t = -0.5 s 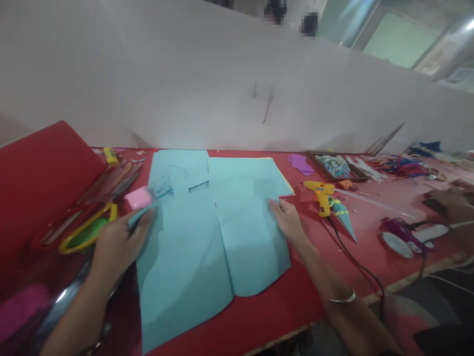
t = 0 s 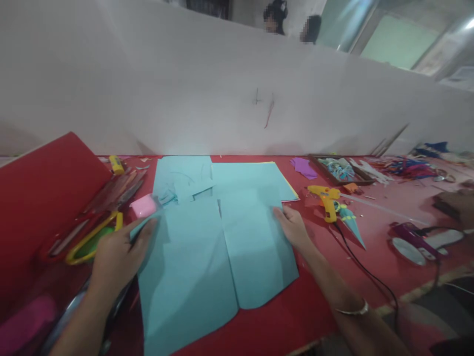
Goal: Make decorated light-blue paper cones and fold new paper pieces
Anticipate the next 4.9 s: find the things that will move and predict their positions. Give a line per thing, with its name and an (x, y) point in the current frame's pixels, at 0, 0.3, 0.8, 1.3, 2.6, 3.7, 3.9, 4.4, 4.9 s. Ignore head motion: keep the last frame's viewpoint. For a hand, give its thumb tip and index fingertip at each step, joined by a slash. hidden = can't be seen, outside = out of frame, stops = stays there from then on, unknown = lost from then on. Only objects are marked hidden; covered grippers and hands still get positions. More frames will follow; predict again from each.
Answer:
large light-blue paper sheet: (188, 273) (183, 274) (182, 274) (182, 275) (171, 219) hidden hidden hidden hidden
small light-blue paper piece: (258, 251) (257, 247) (255, 249) (255, 246) (247, 218) (267, 191) (260, 191) (281, 166) (253, 179)
left hand: (154, 224)/(150, 236) (149, 223)/(142, 242) (150, 222)/(134, 247) (150, 221)/(140, 240) (140, 217)/(138, 236) unknown
right hand: (274, 207)/(276, 219) (274, 208)/(277, 220) (274, 209)/(278, 221) (275, 208)/(282, 222) (265, 214)/(261, 217) (287, 202)/(289, 214) (283, 203)/(283, 214) (306, 176)/(297, 166) (258, 197)/(253, 187)

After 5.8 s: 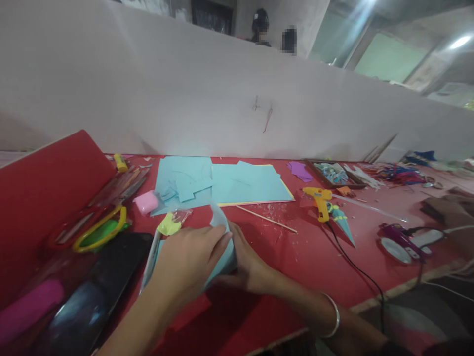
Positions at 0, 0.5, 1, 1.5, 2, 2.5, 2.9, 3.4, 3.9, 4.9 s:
large light-blue paper sheet: (221, 245) (227, 234) (228, 232) (228, 236) (224, 243) stops
left hand: (226, 235)/(214, 253) (204, 221)/(200, 199) (225, 257)/(223, 271) (230, 261)/(230, 268) (225, 245)/(230, 241) (223, 244)/(227, 238) stops
right hand: (213, 287)/(218, 223) (235, 235)/(231, 229) (238, 230)/(232, 228) (236, 233)/(232, 231) (232, 237)/(229, 235) (230, 240)/(228, 237) stops

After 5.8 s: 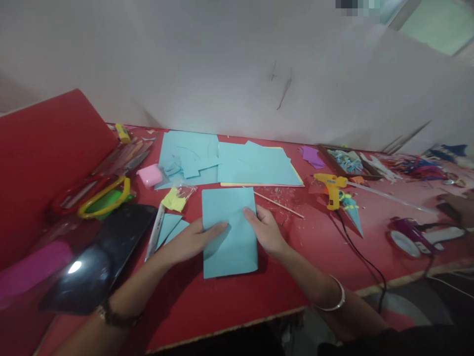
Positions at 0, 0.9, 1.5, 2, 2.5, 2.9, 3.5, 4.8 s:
large light-blue paper sheet: (230, 231) (229, 232) (229, 230) (230, 241) (230, 244) (227, 240) (224, 238) (222, 230)
left hand: (227, 223)/(232, 217) (227, 223)/(232, 218) (227, 222)/(232, 225) (229, 227)/(228, 239) (229, 231)/(223, 245) (227, 225)/(229, 229) (224, 221)/(228, 221) (221, 218)/(225, 218)
right hand: (243, 209)/(237, 213) (242, 210)/(236, 212) (242, 210)/(236, 212) (250, 202)/(247, 212) (258, 197)/(262, 214) (249, 204)/(252, 222) (247, 207)/(251, 225) (236, 219)/(238, 233)

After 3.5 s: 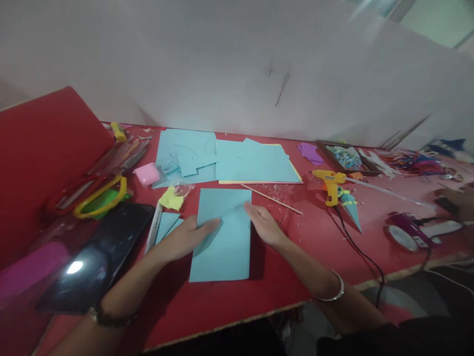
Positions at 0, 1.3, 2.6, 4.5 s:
large light-blue paper sheet: (222, 235) (221, 227) (214, 215) (215, 211)
left hand: (222, 219)/(226, 219) (219, 216)/(223, 215) (209, 206)/(210, 203) (169, 190)/(206, 198)
right hand: (244, 204)/(249, 223) (233, 217)/(236, 231) (237, 210)/(249, 225) (257, 194)/(252, 196)

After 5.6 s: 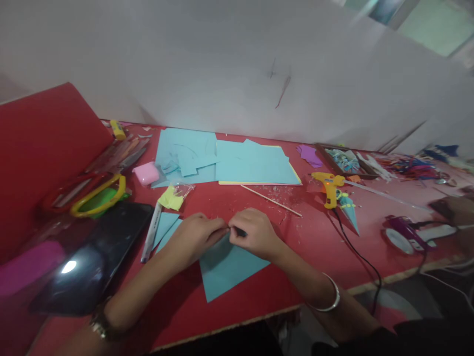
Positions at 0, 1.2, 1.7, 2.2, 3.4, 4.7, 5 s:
large light-blue paper sheet: (230, 265) (210, 263) (227, 248) (224, 250) (215, 242) (229, 236) (231, 244)
left hand: (224, 228)/(218, 237) (215, 228)/(212, 239) (174, 220)/(175, 225) (203, 237)/(193, 252) (201, 221)/(199, 231) (212, 247)/(231, 217) (226, 259)/(237, 204)
right hand: (234, 227)/(233, 234) (223, 235)/(224, 244) (252, 220)/(252, 229) (241, 214)/(237, 219) (240, 216)/(237, 219) (236, 203)/(238, 215) (242, 204)/(231, 211)

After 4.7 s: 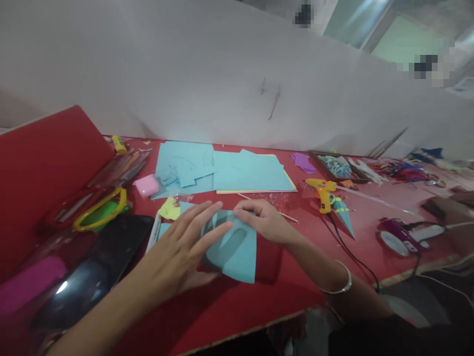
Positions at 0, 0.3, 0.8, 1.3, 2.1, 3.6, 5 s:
large light-blue paper sheet: (228, 244) (230, 252) (218, 232) (227, 235) (217, 236) (208, 257) (210, 240)
left hand: (212, 255)/(230, 225) (226, 267)/(234, 213) (234, 259)/(231, 199) unknown
right hand: (234, 211)/(236, 223) (239, 213)/(229, 219) (224, 266)/(219, 225) (228, 239)/(224, 226) (235, 235)/(222, 234) (239, 219)/(257, 233) (251, 201)/(253, 211)

